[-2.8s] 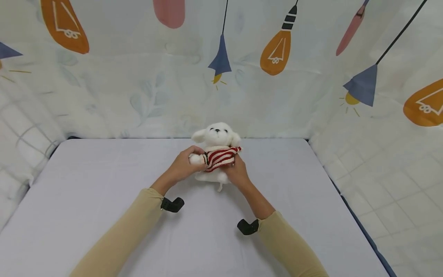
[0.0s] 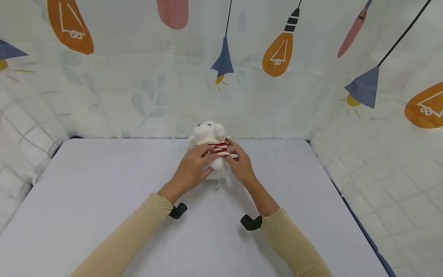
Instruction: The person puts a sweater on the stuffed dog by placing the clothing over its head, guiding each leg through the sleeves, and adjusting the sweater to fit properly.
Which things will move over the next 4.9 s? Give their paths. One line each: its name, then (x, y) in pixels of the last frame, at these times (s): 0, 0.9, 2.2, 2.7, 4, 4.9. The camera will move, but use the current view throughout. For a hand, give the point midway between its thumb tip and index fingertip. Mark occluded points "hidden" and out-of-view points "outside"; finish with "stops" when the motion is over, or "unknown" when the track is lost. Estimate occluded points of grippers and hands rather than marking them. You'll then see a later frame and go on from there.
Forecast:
white stuffed dog: (210, 151) (209, 150) (210, 155) (211, 156) (218, 164) (220, 164)
red and white striped sweater: (219, 148) (226, 157) (215, 160) (215, 161) (218, 165) (219, 161)
right hand: (220, 156) (228, 152) (214, 164) (214, 159) (217, 158) (221, 157)

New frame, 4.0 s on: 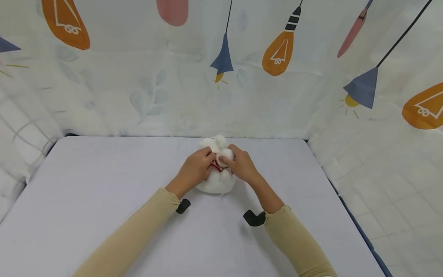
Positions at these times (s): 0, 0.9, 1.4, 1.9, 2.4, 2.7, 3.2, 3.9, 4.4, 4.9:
white stuffed dog: (217, 163) (219, 163) (218, 163) (214, 147) stops
red and white striped sweater: (217, 165) (218, 161) (216, 162) (213, 155) (217, 159) (215, 160) (214, 160) (216, 157) (222, 158) (220, 158)
left hand: (206, 162) (209, 168) (196, 158) (194, 153) (199, 158) (198, 155) (197, 156) (199, 154) (206, 158) (205, 156)
right hand: (216, 158) (220, 156) (221, 160) (222, 157) (221, 155) (220, 156) (217, 156) (222, 153) stops

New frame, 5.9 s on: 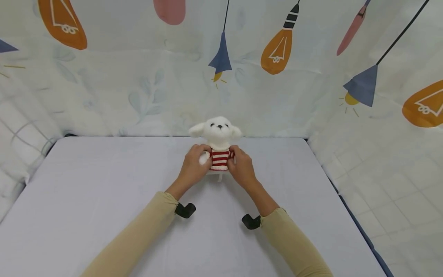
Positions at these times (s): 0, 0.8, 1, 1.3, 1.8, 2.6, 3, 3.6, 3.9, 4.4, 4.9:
right hand: (223, 155) (218, 154) (217, 155) (216, 154) (214, 156) (217, 156) (215, 161) (221, 157) stops

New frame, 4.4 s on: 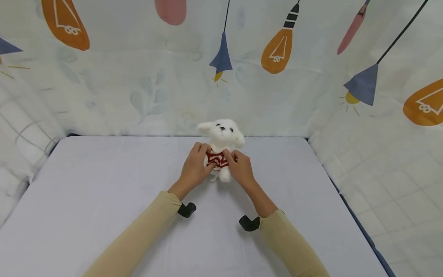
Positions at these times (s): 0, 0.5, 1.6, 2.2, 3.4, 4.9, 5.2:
white stuffed dog: (221, 149) (222, 149) (216, 148) (217, 148) (211, 152) stops
red and white striped sweater: (217, 158) (218, 157) (211, 156) (212, 156) (206, 161) (208, 157) (208, 157)
left hand: (206, 159) (208, 159) (197, 162) (196, 162) (196, 162) (191, 161) (193, 164)
right hand: (220, 158) (219, 158) (213, 158) (213, 148) (205, 149) (209, 163) (209, 163)

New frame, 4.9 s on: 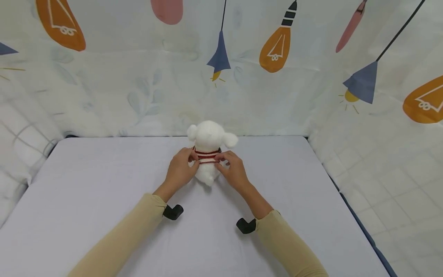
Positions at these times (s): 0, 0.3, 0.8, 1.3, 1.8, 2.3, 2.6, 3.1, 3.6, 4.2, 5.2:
red and white striped sweater: (207, 157) (207, 157) (207, 161) (208, 164) (208, 160) (209, 161) (208, 158) (208, 158) (208, 161) (208, 167) (207, 160)
left hand: (189, 162) (192, 164) (191, 172) (190, 177) (196, 172) (195, 173) (204, 172) (203, 172) (199, 175) (193, 180) (185, 168)
right hand: (208, 163) (207, 163) (210, 167) (211, 176) (209, 169) (210, 170) (210, 169) (205, 174) (206, 172) (206, 180) (213, 171)

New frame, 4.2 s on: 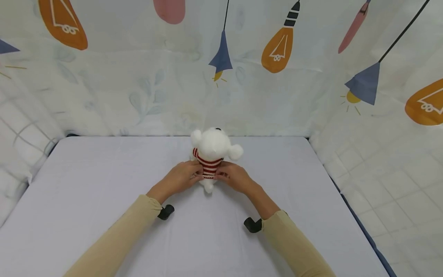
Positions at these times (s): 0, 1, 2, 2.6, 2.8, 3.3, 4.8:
left hand: (194, 180) (186, 168) (192, 170) (192, 177) (190, 175) (189, 169) (189, 161)
right hand: (208, 180) (214, 171) (213, 172) (210, 177) (212, 174) (214, 168) (213, 163)

